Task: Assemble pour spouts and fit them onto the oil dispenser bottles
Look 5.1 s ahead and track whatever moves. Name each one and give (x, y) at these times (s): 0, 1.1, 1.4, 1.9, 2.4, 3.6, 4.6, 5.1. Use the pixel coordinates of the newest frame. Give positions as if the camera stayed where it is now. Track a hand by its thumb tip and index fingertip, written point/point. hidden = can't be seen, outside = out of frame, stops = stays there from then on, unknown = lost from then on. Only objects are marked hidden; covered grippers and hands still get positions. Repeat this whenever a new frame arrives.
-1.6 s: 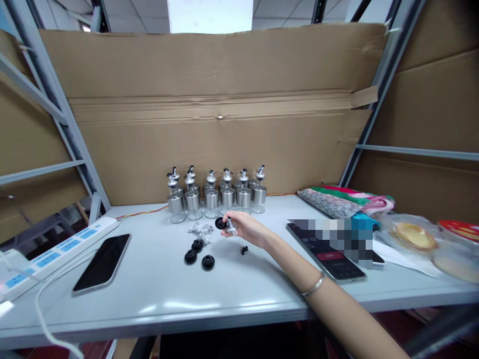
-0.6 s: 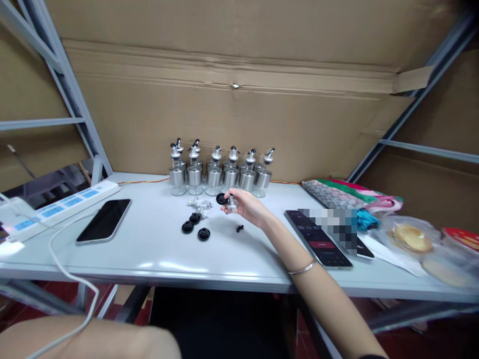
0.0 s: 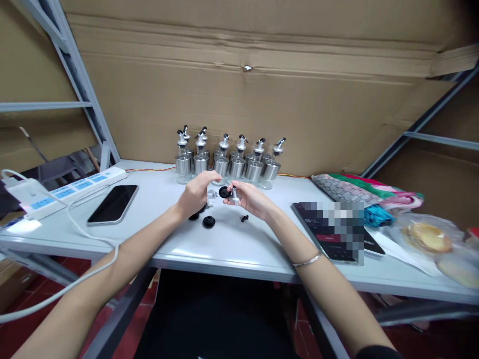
silver pour spout: (234, 196) (235, 194) (241, 189) (243, 186) (243, 182) (232, 184) stops
left hand: (207, 183)/(222, 182) (223, 193)/(227, 191) (219, 189)/(228, 187) (222, 188)/(225, 185) (226, 192)/(221, 185) (229, 201)/(231, 181) (231, 197)/(228, 187) (227, 193)/(225, 180)
right hand: (229, 182)/(229, 191) (233, 178)/(231, 187) (240, 172)/(237, 181) (245, 172)/(240, 180) (248, 167)/(242, 179) (239, 174)/(232, 180) (236, 178)/(232, 184) (234, 182)/(230, 178)

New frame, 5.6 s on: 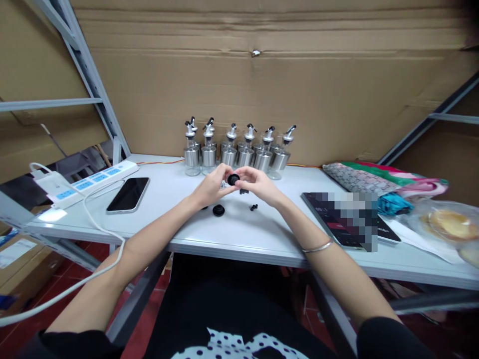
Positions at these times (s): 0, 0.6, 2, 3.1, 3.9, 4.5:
silver pour spout: hidden hidden (236, 171) (231, 177) (233, 180) (234, 181)
small black spout lever: hidden hidden hidden (251, 189) (251, 170) (241, 170)
left hand: (238, 187)/(232, 177) (234, 184)/(227, 185) (232, 183)/(235, 172) (232, 185)/(236, 178) (234, 188)/(238, 163) (235, 189)/(240, 164)
right hand: (234, 184)/(235, 176) (236, 185)/(234, 176) (236, 185)/(245, 175) (254, 195)/(253, 198) (249, 173)/(253, 173) (243, 177)/(249, 175)

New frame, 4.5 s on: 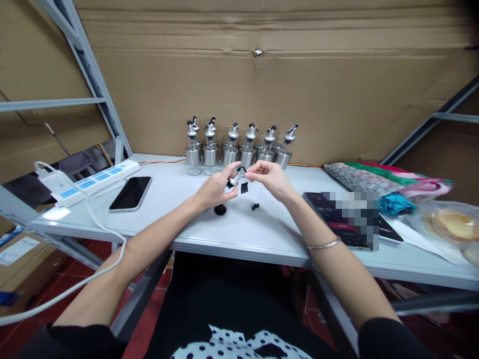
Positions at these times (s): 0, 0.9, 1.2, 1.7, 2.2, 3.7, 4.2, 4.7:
left hand: (236, 189)/(241, 163) (232, 182)/(239, 172) (234, 182)/(240, 170) (235, 181)/(240, 168) (237, 178)/(236, 165) (242, 180)/(231, 176) (234, 170)/(226, 172) (233, 170)/(230, 168)
right hand: (244, 176)/(250, 175) (238, 184)/(242, 175) (238, 181)/(243, 175) (238, 182)/(244, 178) (242, 173)/(239, 172) (241, 177)/(240, 175) (231, 189)/(236, 176) (238, 181)/(233, 170)

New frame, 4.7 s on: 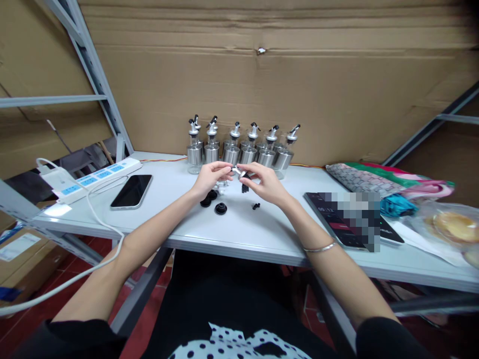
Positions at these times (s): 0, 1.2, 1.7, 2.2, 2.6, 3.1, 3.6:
silver pour spout: (240, 174) (245, 179) (243, 179) (245, 179) (245, 182) (243, 178) (244, 178)
small black spout lever: (234, 170) (241, 174) (241, 174) (240, 175) (241, 177) (237, 171) (238, 172)
left hand: (234, 169)/(232, 167) (242, 182)/(244, 166) (241, 174)/(244, 167) (241, 176)/(236, 180) (242, 179)/(235, 181) (237, 170)/(235, 176) (238, 172)/(236, 175)
right hand: (239, 180)/(234, 169) (236, 184)/(238, 156) (236, 184)/(238, 157) (234, 184)/(237, 157) (233, 187)/(235, 161) (235, 182)/(244, 151) (235, 181)/(241, 153)

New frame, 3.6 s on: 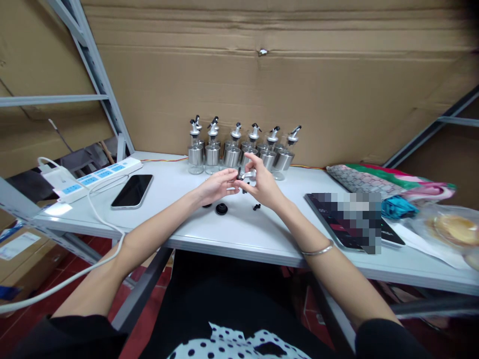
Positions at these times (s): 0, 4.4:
left hand: (239, 173)/(237, 175) (194, 328)/(222, 295)
right hand: (237, 182)/(242, 154) (277, 48)/(274, 46)

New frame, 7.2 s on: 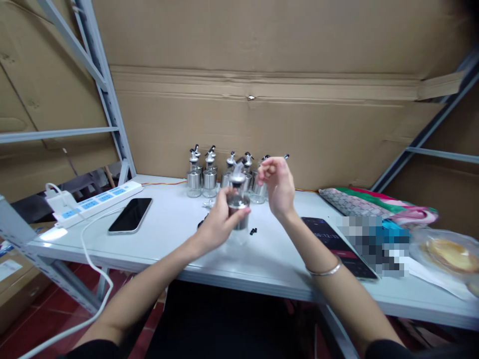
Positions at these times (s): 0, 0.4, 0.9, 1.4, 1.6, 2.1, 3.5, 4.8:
black round stopper: (237, 184) (231, 162) (230, 167) stops
silver pour spout: (238, 175) (231, 154) (230, 161) stops
steel-sleeved glass oil bottle: (238, 212) (229, 186) stops
silver pour spout: hidden hidden hidden hidden (211, 203) (215, 207) (232, 198) (235, 208)
left hand: (247, 207)/(237, 192) (237, 176)/(230, 167) (233, 179)/(229, 169) (215, 196)/(223, 194) (208, 204)/(216, 202) (224, 214)/(226, 206) (231, 196)/(227, 197) (239, 225)/(225, 218)
right hand: (277, 161)/(262, 169) (283, 165)/(273, 173) (280, 167)/(273, 176) (271, 172)/(272, 179) (265, 175)/(267, 182) (265, 175)/(266, 181) (237, 204)/(236, 201) (254, 234)/(248, 230)

